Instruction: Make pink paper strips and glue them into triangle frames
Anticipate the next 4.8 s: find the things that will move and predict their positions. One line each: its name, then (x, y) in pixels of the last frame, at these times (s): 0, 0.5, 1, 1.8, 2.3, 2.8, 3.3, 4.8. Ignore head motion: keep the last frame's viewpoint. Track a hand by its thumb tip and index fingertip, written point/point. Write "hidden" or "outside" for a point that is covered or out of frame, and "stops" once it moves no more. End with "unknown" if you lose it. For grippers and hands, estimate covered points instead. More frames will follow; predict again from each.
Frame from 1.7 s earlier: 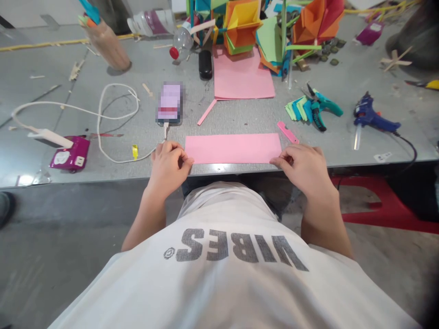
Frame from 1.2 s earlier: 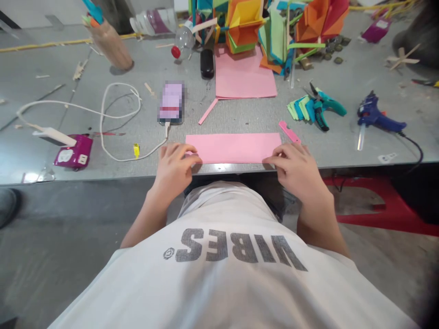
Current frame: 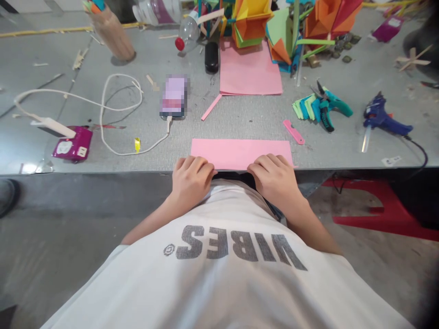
left hand: (214, 170)/(212, 172) (220, 164)/(217, 169) (207, 162)/(203, 168) (201, 162)/(196, 168) (198, 158)/(196, 163) (209, 161)/(211, 165) (231, 164)/(234, 167) (234, 160)/(232, 161)
right hand: (253, 170)/(249, 174) (253, 163)/(254, 168) (258, 162)/(262, 168) (279, 161)/(281, 166) (283, 157)/(282, 161) (272, 162)/(269, 167) (258, 163)/(253, 168) (279, 156)/(283, 161)

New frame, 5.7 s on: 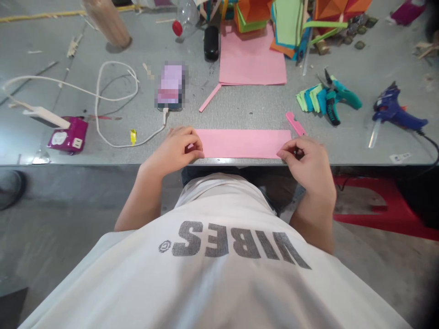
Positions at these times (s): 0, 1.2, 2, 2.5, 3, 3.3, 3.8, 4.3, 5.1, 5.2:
left hand: (203, 153)/(198, 154) (210, 159)/(211, 164) (206, 154)/(200, 152) (205, 154)/(199, 152) (200, 152)/(199, 152) (192, 149)/(199, 152) (218, 175)/(221, 153) (222, 178)/(222, 153) stops
right hand: (279, 151)/(280, 154) (262, 162)/(259, 165) (259, 157)/(258, 160) (284, 157)/(282, 160) (287, 158)/(289, 163) (287, 158)/(285, 154) (286, 158)/(278, 159) (230, 173)/(221, 153) (240, 173)/(237, 156) (242, 173)/(239, 157)

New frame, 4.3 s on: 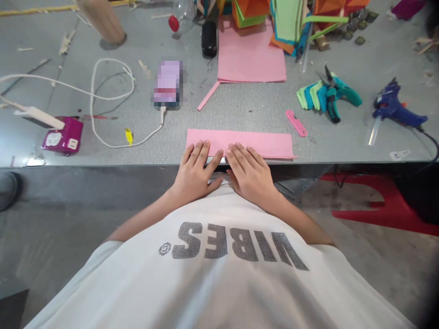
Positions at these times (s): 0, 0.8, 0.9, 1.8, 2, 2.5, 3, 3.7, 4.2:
long pink paper strip: (240, 143) (239, 145) (239, 144) (240, 145) (240, 148) (239, 147) (241, 146) (248, 144) (249, 145)
left hand: (222, 177)/(221, 152) (220, 177)/(224, 152) (220, 177)/(223, 152) (224, 168)/(227, 155) (223, 165)/(229, 162) (212, 153)/(209, 157) (200, 151)/(201, 153) (228, 173)/(227, 149) (229, 178)/(231, 152)
right hand: (230, 172)/(221, 152) (240, 172)/(236, 155) (242, 173)/(239, 156) (260, 167)/(253, 159) (256, 163)/(251, 165) (258, 157)/(254, 159) (278, 155)/(278, 158) (281, 154)/(281, 157) (235, 166)/(228, 153)

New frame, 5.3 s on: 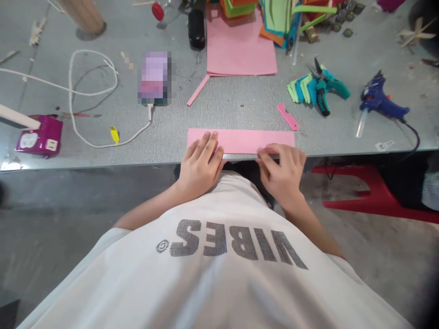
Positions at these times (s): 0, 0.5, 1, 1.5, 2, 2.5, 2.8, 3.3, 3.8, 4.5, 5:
long pink paper strip: (241, 142) (236, 146) stops
left hand: (223, 163)/(224, 151) (223, 154)/(222, 158) (218, 149)/(216, 148) (222, 171)/(225, 154) (224, 173)/(227, 153) (222, 171)/(226, 152) (225, 171)/(229, 152) (225, 170)/(230, 153) (215, 163)/(222, 159) (196, 151)/(193, 154) (193, 151)/(193, 154)
right hand: (259, 161)/(256, 152) (250, 155)/(247, 158) (245, 148)/(249, 152) (249, 151)/(237, 139) (231, 167)/(226, 148) (265, 164)/(270, 147) (254, 163)/(256, 149) (254, 162)/(252, 152) (247, 159)/(241, 158) (270, 151)/(271, 156) (240, 163)/(225, 151)

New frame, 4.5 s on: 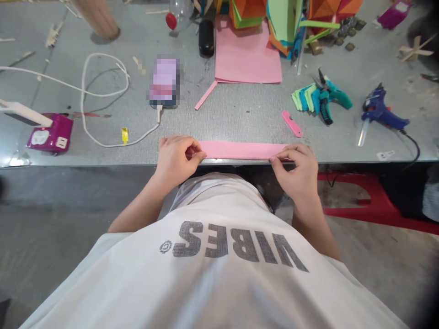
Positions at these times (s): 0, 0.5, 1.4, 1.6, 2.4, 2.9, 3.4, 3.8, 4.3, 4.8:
left hand: (201, 153)/(198, 156) (198, 153)/(198, 156) (220, 171)/(225, 158) (219, 170)/(225, 159) (221, 165)/(227, 163) (209, 152)/(211, 156) (197, 150)/(204, 153) (227, 174)/(234, 156) (232, 177)/(233, 155) (221, 165)/(228, 158)
right hand: (273, 156)/(275, 161) (244, 166)/(230, 154) (245, 169)/(243, 154) (260, 169)/(261, 154) (245, 160)/(245, 163) (256, 153)/(257, 160) (273, 152)/(277, 151) (271, 155)/(262, 147) (252, 171)/(245, 154) (277, 166)/(273, 159)

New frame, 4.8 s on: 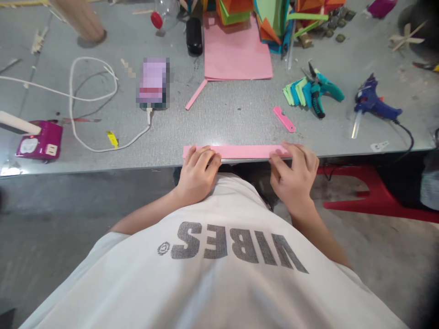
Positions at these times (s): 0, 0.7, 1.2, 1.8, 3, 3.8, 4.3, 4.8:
long pink paper strip: (237, 152) (232, 153) (231, 152) (230, 151) (230, 156) (228, 154) (228, 155) (227, 160)
left hand: (215, 164)/(223, 157) (211, 155)/(210, 160) (210, 157)/(212, 161) (215, 172)/(215, 156) (202, 157)/(200, 164) (201, 163)/(215, 157) (208, 168)/(217, 156) (201, 159)/(208, 162)
right hand: (272, 162)/(268, 155) (248, 152)/(249, 158) (249, 149)/(247, 151) (222, 168)/(219, 156) (255, 156)/(255, 162) (254, 150)/(257, 156) (249, 156)/(243, 157) (239, 159)/(243, 163)

